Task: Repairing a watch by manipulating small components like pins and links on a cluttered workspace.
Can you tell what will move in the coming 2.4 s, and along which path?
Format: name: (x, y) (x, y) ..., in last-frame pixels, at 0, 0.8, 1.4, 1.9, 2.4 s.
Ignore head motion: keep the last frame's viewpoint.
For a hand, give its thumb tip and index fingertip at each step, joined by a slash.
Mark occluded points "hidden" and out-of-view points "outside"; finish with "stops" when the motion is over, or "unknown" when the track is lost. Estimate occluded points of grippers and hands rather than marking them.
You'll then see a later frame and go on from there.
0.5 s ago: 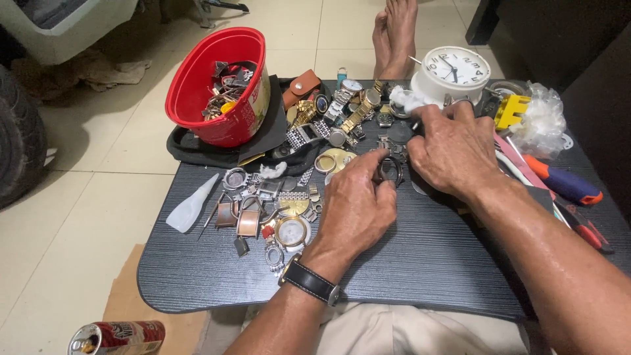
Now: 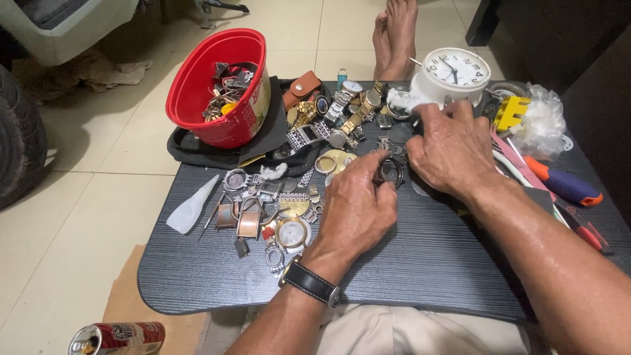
small metal watch pin: hidden (437, 134) (442, 178) (423, 184) (406, 190)
right hand: (421, 141)/(417, 115) (449, 159)/(444, 123) (439, 192)/(445, 167) (447, 186)/(437, 177) (417, 195)/(413, 193)

